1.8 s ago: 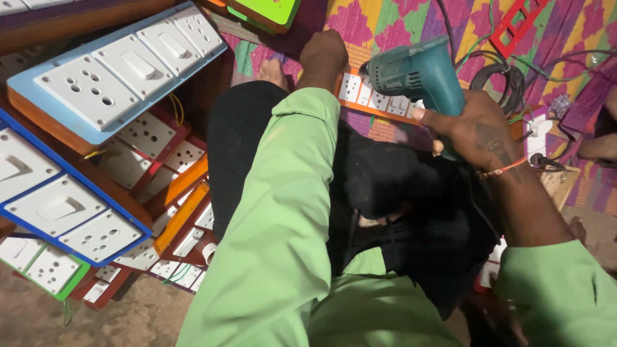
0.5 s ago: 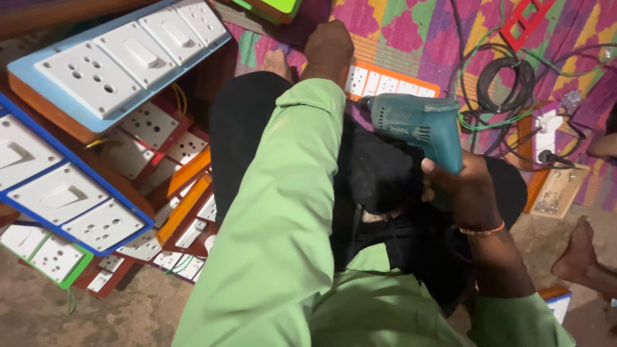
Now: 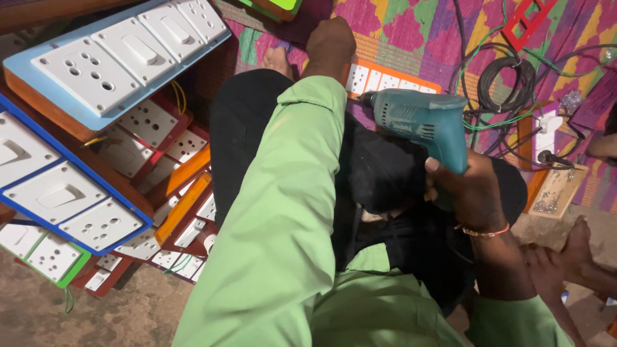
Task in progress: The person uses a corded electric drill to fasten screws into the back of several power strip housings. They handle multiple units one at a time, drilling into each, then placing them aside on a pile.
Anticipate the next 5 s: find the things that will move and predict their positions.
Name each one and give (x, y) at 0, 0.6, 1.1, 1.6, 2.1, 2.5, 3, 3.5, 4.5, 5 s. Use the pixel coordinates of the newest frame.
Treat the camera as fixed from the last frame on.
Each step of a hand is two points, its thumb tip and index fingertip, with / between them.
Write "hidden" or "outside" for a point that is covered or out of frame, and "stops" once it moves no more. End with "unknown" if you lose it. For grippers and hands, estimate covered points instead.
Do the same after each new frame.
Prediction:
teal corded electric drill: (430, 120) (428, 117) (427, 119) (426, 118) (428, 117) (427, 117) (428, 117) (421, 115) (425, 110) (549, 166)
left hand: (350, 50)/(341, 38) (350, 48)/(341, 37) (351, 53)/(341, 40) (353, 56)/(341, 38) (353, 54)/(343, 40) (353, 52)/(341, 37) (351, 51)/(343, 36) (352, 48)/(341, 34) (350, 31)/(348, 29) (377, 87)/(379, 66)
right hand: (429, 162)/(431, 172) (425, 160)/(430, 171) (425, 161)/(428, 174) (424, 162)/(428, 174) (425, 162)/(430, 172) (426, 161)/(429, 173) (426, 161)/(428, 170) (415, 160)/(423, 169) (426, 152)/(429, 157) (573, 210)/(525, 191)

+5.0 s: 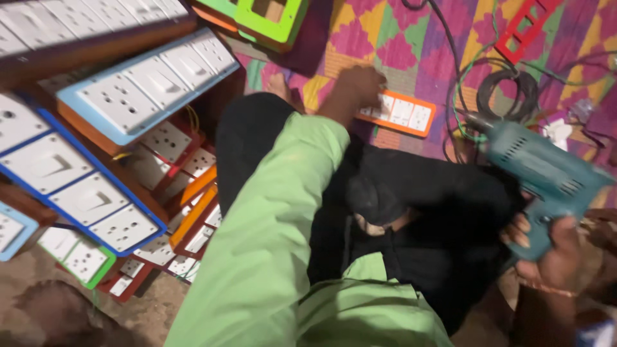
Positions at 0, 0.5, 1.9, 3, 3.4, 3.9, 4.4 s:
teal corded electric drill: (550, 173) (532, 170) (516, 158) (511, 160) (501, 156) (493, 152) (507, 143)
orange-framed power strip: (384, 108) (390, 92) outside hidden hidden hidden hidden
red-framed power strip: hidden hidden hidden (592, 266) (472, 216) (467, 213) (604, 246)
left hand: (376, 106)/(377, 87) (379, 102)/(396, 70) (55, 135)/outside (603, 255)/(613, 243) (491, 223)/(495, 226) (474, 216)/(475, 228) (572, 224)/outside
right hand: (578, 217)/(529, 200) (558, 211)/(513, 196) (522, 183)/(499, 174) (498, 189)/(485, 182) (493, 204)/(478, 191) (485, 207)/(474, 189) (503, 190)/(489, 169)

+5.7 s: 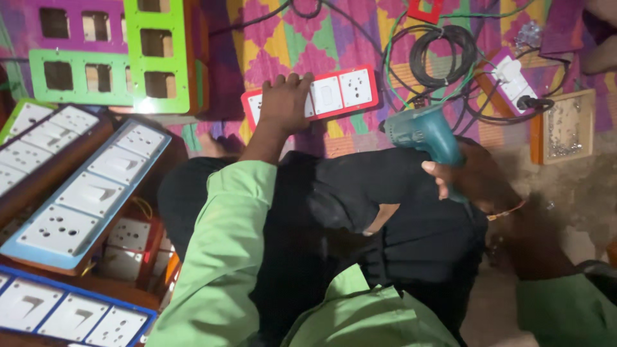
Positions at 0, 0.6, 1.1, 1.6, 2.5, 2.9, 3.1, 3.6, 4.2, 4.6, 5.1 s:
teal corded electric drill: (426, 131) (417, 129) (422, 100) (416, 102) (411, 103) (406, 101) (415, 97) (415, 55) (414, 53) (414, 53) (402, 51)
left hand: (308, 118)/(309, 73) (311, 118)/(311, 76) (317, 112)/(312, 73) (316, 111)/(310, 74) (310, 103)/(311, 75) (307, 108)/(310, 77) (310, 106)/(310, 74) (309, 107)/(312, 75) (311, 107)/(311, 75) (315, 112)/(311, 75) (316, 116)/(312, 77)
right hand: (428, 167)/(435, 168) (424, 154)/(441, 162) (435, 130)/(447, 138) (427, 128)/(444, 139) (414, 130)/(440, 144) (409, 131)/(436, 140) (428, 121)/(438, 129) (424, 77)/(432, 89) (422, 73)/(435, 88) (421, 74)/(433, 89) (404, 80)/(429, 89)

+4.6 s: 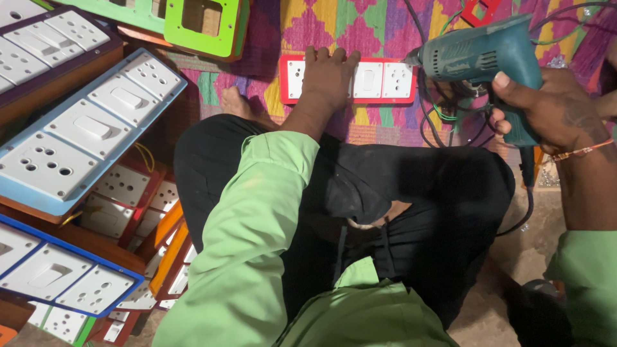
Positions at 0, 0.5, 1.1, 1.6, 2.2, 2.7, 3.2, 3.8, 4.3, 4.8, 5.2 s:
teal corded electric drill: (490, 55) (479, 50) (494, 65) (515, 91) (421, 85) (402, 72) (404, 71) (401, 74) (403, 61) (412, 110) (401, 133)
red-framed power strip: (348, 80) (348, 79) (347, 80) (367, 106) (367, 107) (366, 107) (367, 108) (366, 108) (369, 107) (363, 109) (364, 97)
left hand: (348, 92)/(354, 51) (349, 97)/(355, 53) (354, 95)/(355, 54) (363, 132)/(384, 84) (321, 104)/(311, 85) (328, 104)/(318, 84) (328, 103)/(316, 83) (328, 103)/(317, 82) (328, 103)/(317, 81) (325, 101)/(322, 77) (323, 91)/(320, 71)
right hand: (493, 79)/(494, 96) (473, 80)/(491, 96) (497, 88)/(492, 98) (521, 129)/(507, 135) (433, 115)/(441, 134) (411, 101)/(420, 117) (411, 100)/(424, 121) (405, 104)/(418, 121) (409, 100)/(438, 105) (424, 153)/(426, 156) (414, 170)/(420, 178)

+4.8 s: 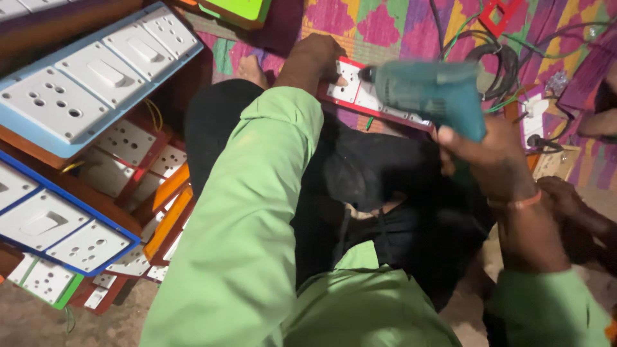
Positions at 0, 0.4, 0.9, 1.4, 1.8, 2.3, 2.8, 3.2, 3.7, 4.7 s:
teal corded electric drill: (434, 92) (419, 115) (416, 113) (416, 111) (411, 111) (401, 108) (401, 113) (514, 164) (521, 156) (508, 155)
red-framed power strip: (374, 96) (376, 85) (377, 83) (375, 82) (375, 81) (372, 81) (370, 79) (384, 96) (388, 79) outside
left hand: (338, 84)/(337, 60) (337, 74)/(335, 53) (337, 73)/(334, 54) (336, 73)/(334, 55) (337, 72)/(334, 55) (338, 71)/(332, 54) (337, 61)/(329, 49) (359, 104)/(368, 68) (364, 94)/(394, 52) outside
right hand: (442, 135)/(441, 140) (429, 152)/(432, 162) (426, 150)/(429, 159) (426, 145)/(427, 156) (416, 149)/(422, 160) (398, 143)/(421, 157) (406, 145)/(414, 151) (544, 205)/(505, 187) (548, 204)/(499, 189) (536, 177)/(487, 167)

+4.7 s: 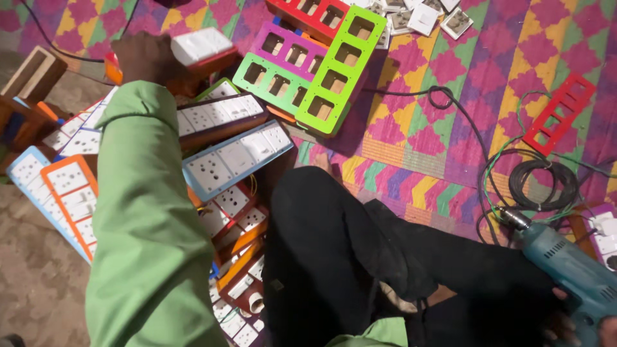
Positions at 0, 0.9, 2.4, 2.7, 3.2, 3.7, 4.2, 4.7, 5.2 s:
teal corded electric drill: (574, 275) (554, 267) (550, 269) (568, 280) (566, 281) (561, 278) stops
red-framed power strip: (174, 56) hidden hidden hidden (237, 67) stops
light blue power strip with yellow wires: hidden hidden outside outside (440, 158) (402, 179) (404, 179) (405, 175) (404, 173)
left hand: (186, 82)/(168, 50) (377, 208)/(370, 186) outside outside (421, 160)/(430, 154) (390, 175)/(397, 173) (392, 174)/(398, 163) (396, 166)/(399, 158) (409, 187)/(415, 155)
right hand: (615, 307)/(551, 284) (574, 304)/(533, 287) outside outside (583, 317)/(541, 296) (589, 320)/(542, 296) (591, 319)/(550, 297) (589, 318)/(542, 299) (587, 316)/(543, 296)

